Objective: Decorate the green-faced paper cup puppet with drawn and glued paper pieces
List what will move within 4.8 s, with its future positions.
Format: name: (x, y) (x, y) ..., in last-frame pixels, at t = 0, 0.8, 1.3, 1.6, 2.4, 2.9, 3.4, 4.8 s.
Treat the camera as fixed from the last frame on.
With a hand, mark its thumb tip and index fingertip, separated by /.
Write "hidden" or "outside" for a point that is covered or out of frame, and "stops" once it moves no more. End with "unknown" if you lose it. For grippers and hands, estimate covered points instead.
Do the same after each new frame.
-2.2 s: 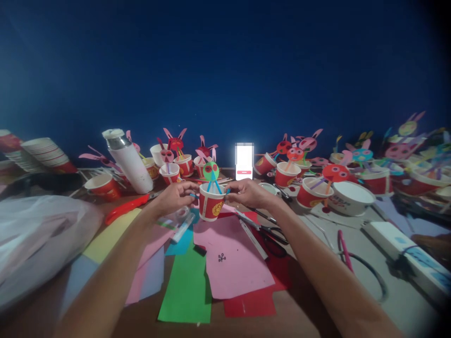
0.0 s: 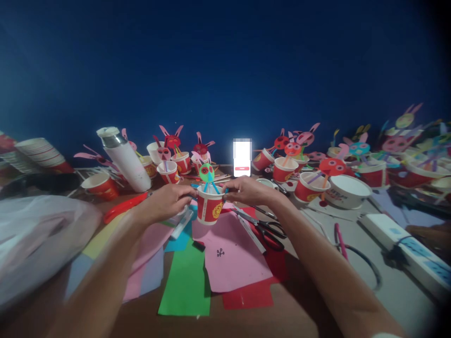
left hand: (192, 198)/(200, 199) (189, 197)/(201, 184) (191, 201)/(203, 194) (193, 202)/(198, 202) (190, 206)/(193, 203) stops
right hand: (226, 197)/(222, 201) (226, 194)/(221, 197) (224, 198)/(219, 201) (224, 199)/(217, 199) (220, 200)/(220, 200) stops

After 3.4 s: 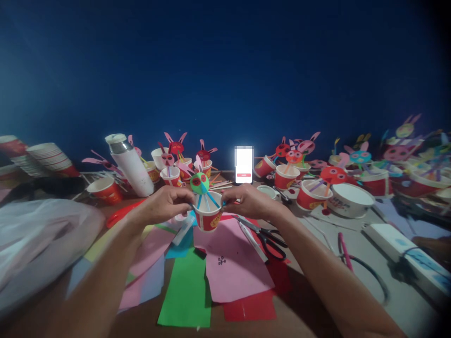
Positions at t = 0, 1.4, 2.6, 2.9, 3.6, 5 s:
left hand: (192, 208)/(195, 209) (194, 206)/(196, 206) (195, 206)/(197, 205) (195, 203)/(198, 202) (198, 202)/(205, 201) (198, 201)/(208, 191)
right hand: (222, 210)/(221, 211) (223, 207)/(223, 209) (223, 207)/(223, 209) (224, 206)/(222, 208) (224, 203)/(225, 204) (226, 201)/(222, 198)

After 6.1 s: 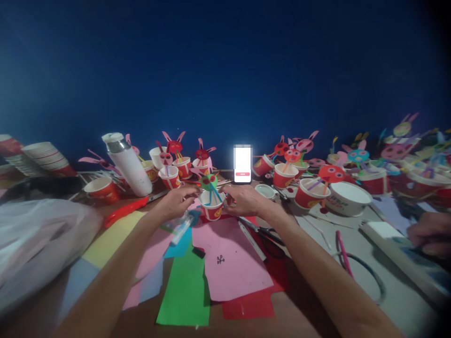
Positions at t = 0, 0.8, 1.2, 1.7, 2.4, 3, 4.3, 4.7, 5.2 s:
left hand: (194, 198)/(201, 198) (195, 197)/(201, 195) (196, 197)/(201, 193) (197, 197)/(202, 195) (202, 200)/(204, 196) (197, 205)/(198, 200) (199, 200)/(201, 195) (197, 200)/(199, 199) (206, 234)/(205, 232)
right hand: (225, 206)/(221, 195) (223, 200)/(224, 198) (224, 200)/(222, 194) (225, 200)/(221, 191) (235, 202)/(232, 191) (226, 238)/(223, 237) (233, 238)/(232, 241) (232, 241)/(231, 241) (228, 283)/(226, 252)

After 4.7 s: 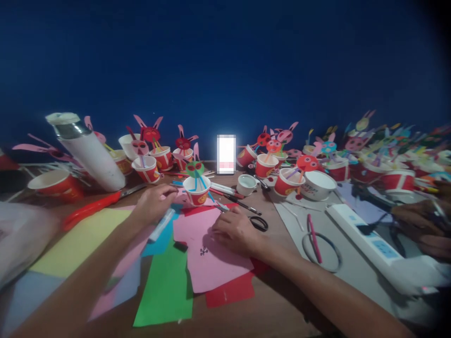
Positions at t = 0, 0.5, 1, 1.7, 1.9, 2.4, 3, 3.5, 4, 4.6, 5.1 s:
white marker pen: hidden hidden hidden hidden (236, 231) (238, 230) (229, 218) (222, 221) (219, 225) (224, 222) (227, 222)
left hand: (176, 194)/(179, 192) (187, 229)/(186, 226) (190, 235)/(194, 236) (197, 260)/(203, 241) (197, 265)/(204, 237) (197, 261)/(205, 235) (199, 261)/(207, 233) (197, 258)/(207, 232) (198, 260)/(207, 233) (199, 261)/(206, 233) (198, 263)/(204, 237)
right hand: (214, 233)/(213, 232) (211, 275)/(209, 244) (212, 276)/(209, 245) (217, 252)/(215, 243) (234, 218)/(230, 219) (234, 223)/(238, 222) (236, 224)/(238, 223) (228, 228)/(228, 223) (228, 228)/(227, 225) (233, 224)/(227, 222) (233, 225)/(230, 222)

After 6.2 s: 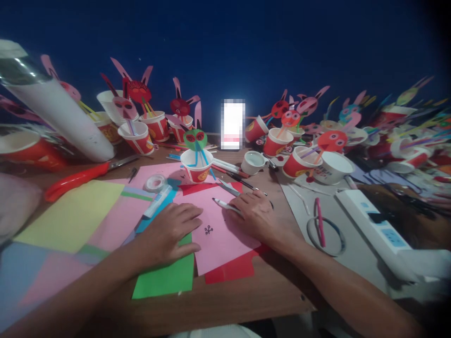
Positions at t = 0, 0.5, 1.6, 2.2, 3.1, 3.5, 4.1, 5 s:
white marker pen: (228, 207) (233, 212) (233, 212) (233, 212) (233, 212) (233, 212) (233, 212) (239, 197)
black-handled scissors: (236, 192) (238, 194) (243, 191) (245, 190) (248, 192) (248, 192) (244, 189) (264, 195)
left hand: (197, 246)/(203, 226) (198, 254)/(205, 222) (196, 253)/(207, 221) (197, 253)/(207, 218) (198, 254)/(207, 218) (197, 254)/(208, 219) (193, 265)/(208, 221) (192, 235)/(199, 243)
right hand: (231, 208)/(234, 208) (243, 193)/(244, 195) (252, 194)/(250, 194) (251, 192)/(251, 191) (256, 184)/(254, 182) (258, 182)/(256, 182) (246, 189)/(245, 188) (242, 199)/(233, 188)

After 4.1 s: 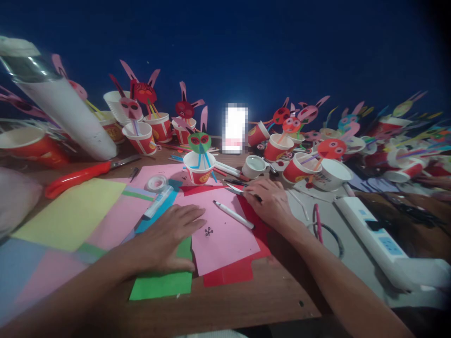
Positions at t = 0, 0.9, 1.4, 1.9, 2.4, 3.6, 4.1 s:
white marker pen: (234, 214) (241, 200) (245, 212) (236, 219) (233, 215) (236, 205) (236, 204)
black-handled scissors: (245, 192) (266, 199) stops
left hand: (193, 267)/(209, 223) (193, 236)/(199, 245) (190, 238)/(201, 244) (206, 244)/(208, 227) (209, 238)/(207, 228) (208, 236)/(204, 232) (206, 234)/(204, 232)
right hand: (247, 192)/(246, 191) (243, 202)/(235, 191) (240, 213)/(231, 200) (227, 220)/(223, 215) (239, 215)/(224, 208) (242, 203)/(229, 195) (243, 203)/(229, 197)

